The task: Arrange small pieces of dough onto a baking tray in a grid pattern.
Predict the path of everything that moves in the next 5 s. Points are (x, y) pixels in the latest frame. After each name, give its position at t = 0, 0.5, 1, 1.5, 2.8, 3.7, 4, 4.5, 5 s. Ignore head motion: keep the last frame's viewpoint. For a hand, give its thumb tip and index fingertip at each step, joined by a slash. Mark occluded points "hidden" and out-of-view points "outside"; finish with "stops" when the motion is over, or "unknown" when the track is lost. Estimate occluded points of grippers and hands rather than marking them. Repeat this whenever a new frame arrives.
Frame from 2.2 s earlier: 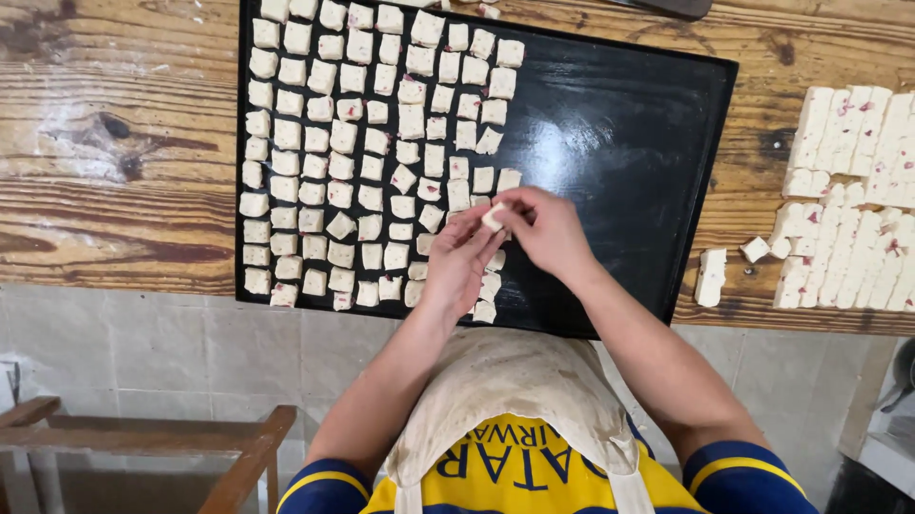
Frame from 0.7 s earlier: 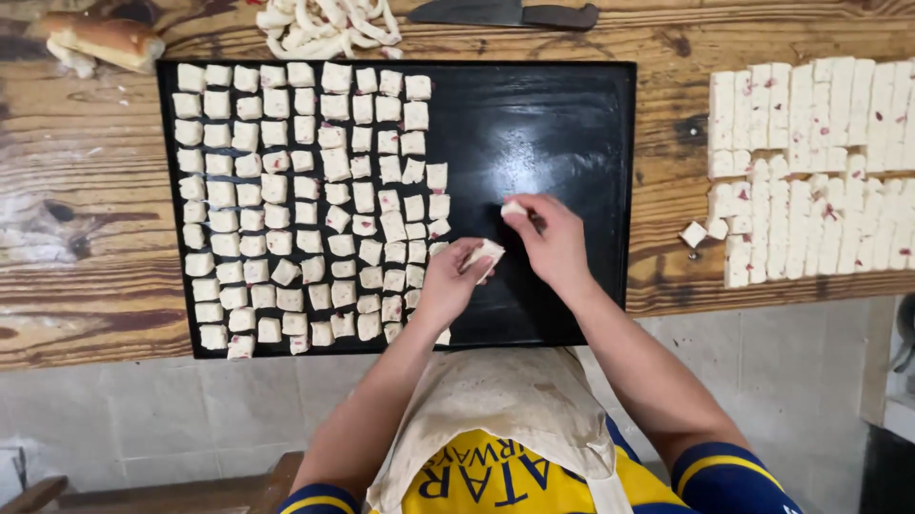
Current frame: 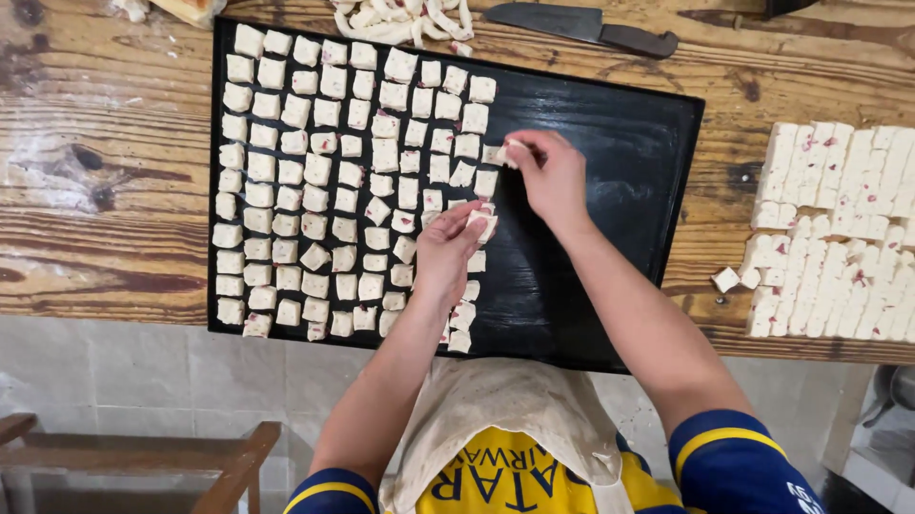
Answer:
small dough cube: (482, 221) (499, 129) stops
red-flecked dough cube: (485, 233) (512, 135) (514, 103) stops
short dough strip: (776, 161) (776, 161) (776, 161) (787, 167) (519, 350) (474, 341) (484, 342) (486, 317) (486, 317)
left hand: (485, 219)/(477, 202) (480, 187)/(449, 159) (454, 313)/(459, 303) (689, 300)/(692, 282) (533, 377)/(522, 353) (473, 362)/(460, 348) (479, 360)/(465, 333) (494, 350)/(491, 336) (732, 323)/(735, 306)
right hand: (506, 147)/(507, 137) (509, 130)/(510, 119) (622, 167)/(628, 148) (810, 172)/(825, 146) (570, 324)/(570, 303) (483, 325)/(490, 311) (495, 308)/(494, 303) (547, 297)/(559, 277) (759, 285)/(776, 249)

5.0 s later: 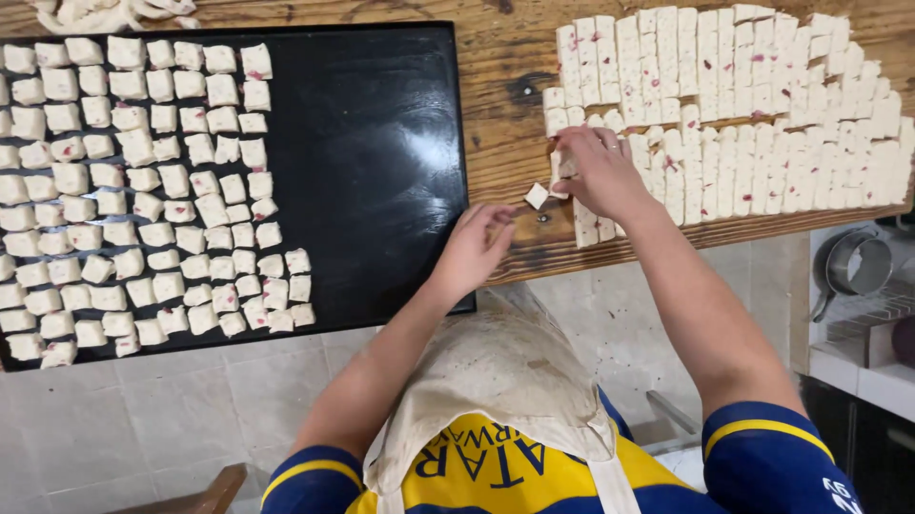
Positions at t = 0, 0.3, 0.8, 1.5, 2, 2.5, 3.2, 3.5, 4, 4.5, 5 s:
red-flecked dough cluster: (563, 167) (565, 179) (492, 160) (320, 218) (236, 251) (226, 278) (257, 262) (281, 251) (273, 246) (264, 222) hidden
left hand: (515, 230)/(515, 211) (562, 202)/(554, 174) (488, 172)/(488, 157) (304, 225)/(308, 210) (205, 257)/(217, 243) (199, 284)/(204, 269) (248, 278)/(240, 254) (269, 267)/(264, 248) (252, 255)/(255, 232) (252, 223)/(241, 213) (230, 230)/(219, 204)
right hand: (556, 190)/(558, 149) (577, 177)/(567, 165) (507, 166)/(492, 138) (309, 218)/(308, 202) (281, 209)/(278, 194) (267, 247)/(270, 229) (248, 217)/(262, 210) (257, 212)/(247, 192) (237, 184)/(238, 166) (238, 159)/(255, 148) (243, 122)/(244, 93)

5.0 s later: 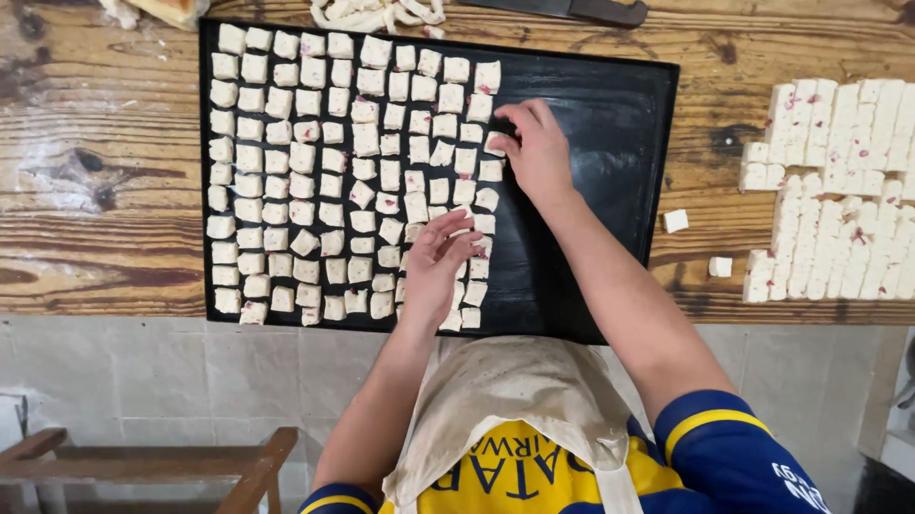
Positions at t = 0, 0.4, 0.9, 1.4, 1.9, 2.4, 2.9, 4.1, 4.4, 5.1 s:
short dough strip: (761, 176) (760, 178) (760, 182) (519, 205) (519, 100) (514, 115) (514, 115) hidden hidden hidden
small dough cube: (675, 220) (675, 220) (675, 220) (675, 220) (675, 220) (675, 220) (666, 235) (479, 313) (497, 320) (497, 320)
small dough cube: (721, 267) (721, 267) (721, 267) (721, 267) (721, 267) hidden hidden (731, 270) (667, 280) (500, 299)
left hand: (469, 240)/(462, 214) (482, 255)/(491, 249) (610, 256)/(615, 235) (525, 211)/(523, 192) (505, 170)/(484, 144) (443, 260)/(447, 247) (464, 268)/(469, 258) (557, 336)/(563, 325) (583, 330)/(587, 326) (518, 317)/(514, 326)
right hand: (487, 139)/(497, 113) (751, 174)/(778, 122) (743, 211)/(761, 170) (542, 131)/(539, 115) (517, 99)/(520, 87) (704, 152)/(715, 130) (665, 256)/(673, 223) (738, 274)/(748, 251) (677, 291)/(684, 275) (559, 302)/(572, 286)

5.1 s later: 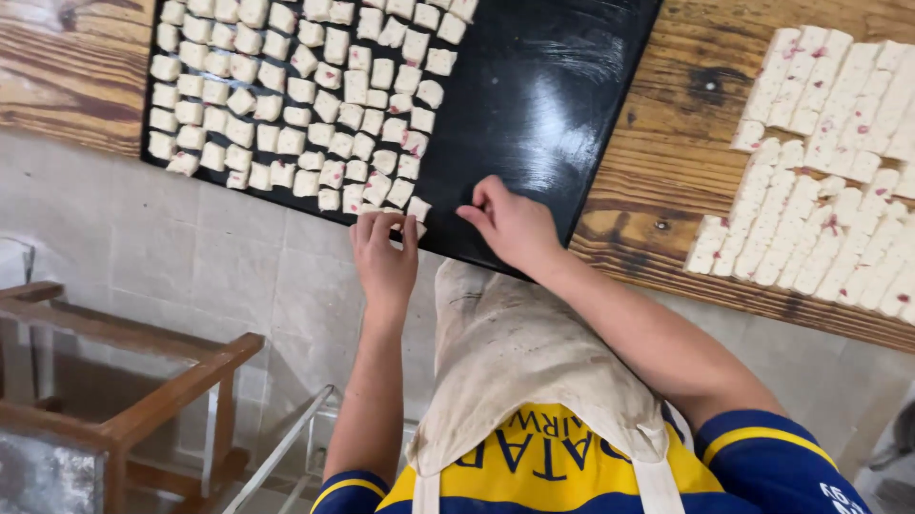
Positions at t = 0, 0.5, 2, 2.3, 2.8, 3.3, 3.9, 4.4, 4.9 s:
short dough strip: (706, 246) (704, 254) (407, 209) (431, 171) (444, 142) (444, 142) (444, 142) (444, 142) hidden
long dough strip: (769, 76) (769, 76) (769, 76) (769, 76) (769, 76) (767, 91) (801, 102) (565, 157) (430, 182)
left hand: (412, 215)/(405, 222) (646, 270)/(650, 241) (402, 207)/(401, 194) (415, 184)/(410, 167) (392, 189)/(395, 176) (644, 157)/(648, 152) (775, 157)/(793, 92) (562, 143)/(576, 135) (419, 183)/(419, 169)
right hand: (459, 210)/(481, 200) (701, 257)/(724, 235) (419, 165)/(425, 136) (417, 157)/(419, 147) (586, 96)/(603, 78) (765, 71)/(797, 26) (854, 72)/(856, 46) (621, 110)/(617, 95) (430, 109)/(444, 85)

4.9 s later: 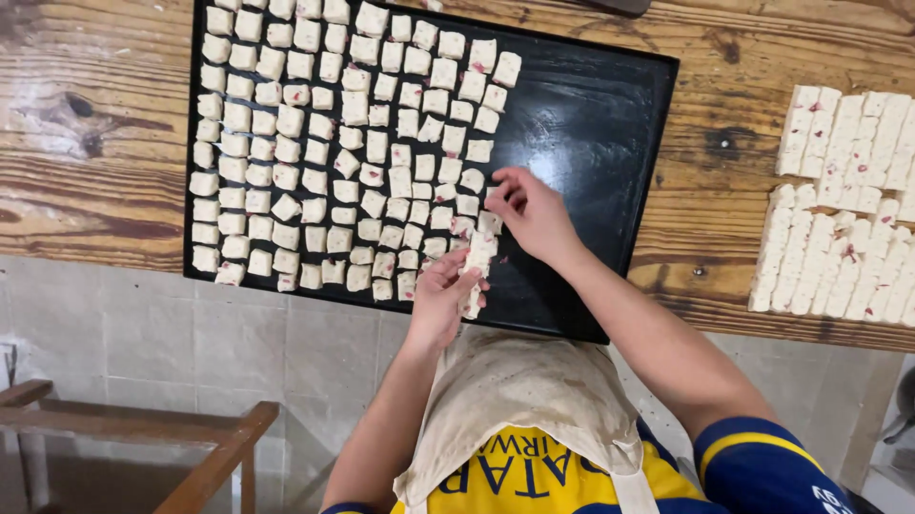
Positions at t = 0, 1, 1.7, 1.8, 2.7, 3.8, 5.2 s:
long dough strip: (479, 260) (472, 232) (480, 186) (485, 182) (530, 79) (530, 79) hidden
long dough strip: (795, 130) (795, 130) (795, 130) (795, 130) (795, 130) (686, 170) (485, 321)
left hand: (478, 269)/(473, 254) (463, 212)/(465, 196) (480, 179)/(473, 163) (487, 177)/(467, 154) (448, 254)/(444, 246) (733, 168)/(731, 154) (481, 338)/(472, 320)
right hand: (486, 203)/(496, 179) (499, 133)/(502, 128) (522, 104)/(522, 75) (511, 105)/(513, 66) (642, 145)/(638, 131) (792, 112)/(796, 90) (490, 312)/(495, 289)

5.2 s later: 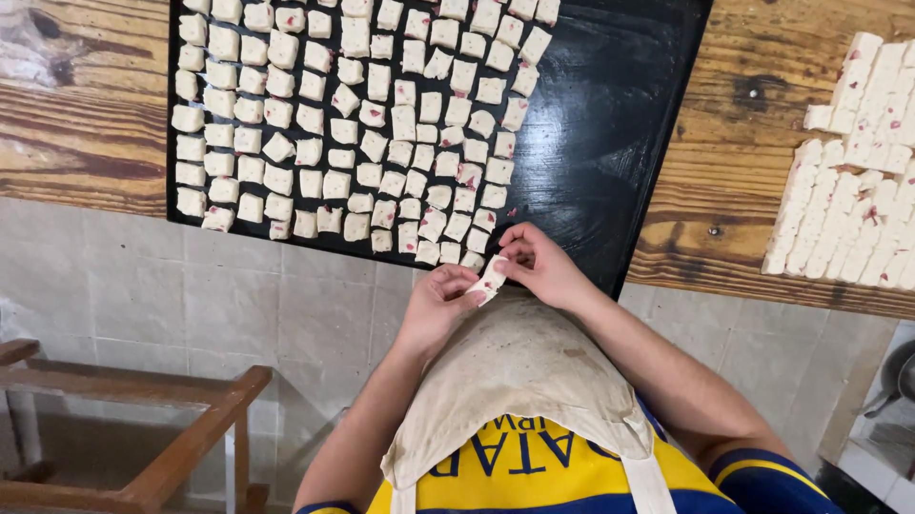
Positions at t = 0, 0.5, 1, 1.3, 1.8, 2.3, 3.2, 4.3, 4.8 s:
long dough strip: (489, 280) (489, 271) (499, 268) (485, 260) (501, 267) (501, 267) (501, 267) hidden hidden
long dough strip: (789, 208) (789, 208) (789, 208) (789, 208) (789, 208) (794, 214) (803, 201) (498, 281) (501, 239)
short dough strip: hidden hidden hidden hidden hidden hidden (838, 162) (690, 178) (690, 178)
small dough cube: hidden hidden hidden hidden hidden hidden (911, 144) (762, 144) (762, 144)
left hand: (486, 294)/(477, 275) (485, 283)/(474, 270) (469, 270)/(457, 246) (471, 258)/(466, 240) (490, 248)/(494, 235) (731, 251)/(728, 226) (877, 175)/(868, 162) (505, 260)/(516, 247) (508, 232)/(509, 217)
right hand: (496, 268)/(502, 243) (501, 244)/(517, 216) (499, 255)/(498, 234) (502, 266)/(512, 255) (528, 236)/(540, 214) (826, 185)/(836, 150) (904, 148)/(898, 126) (528, 197)/(527, 177) (533, 186)/(532, 177)

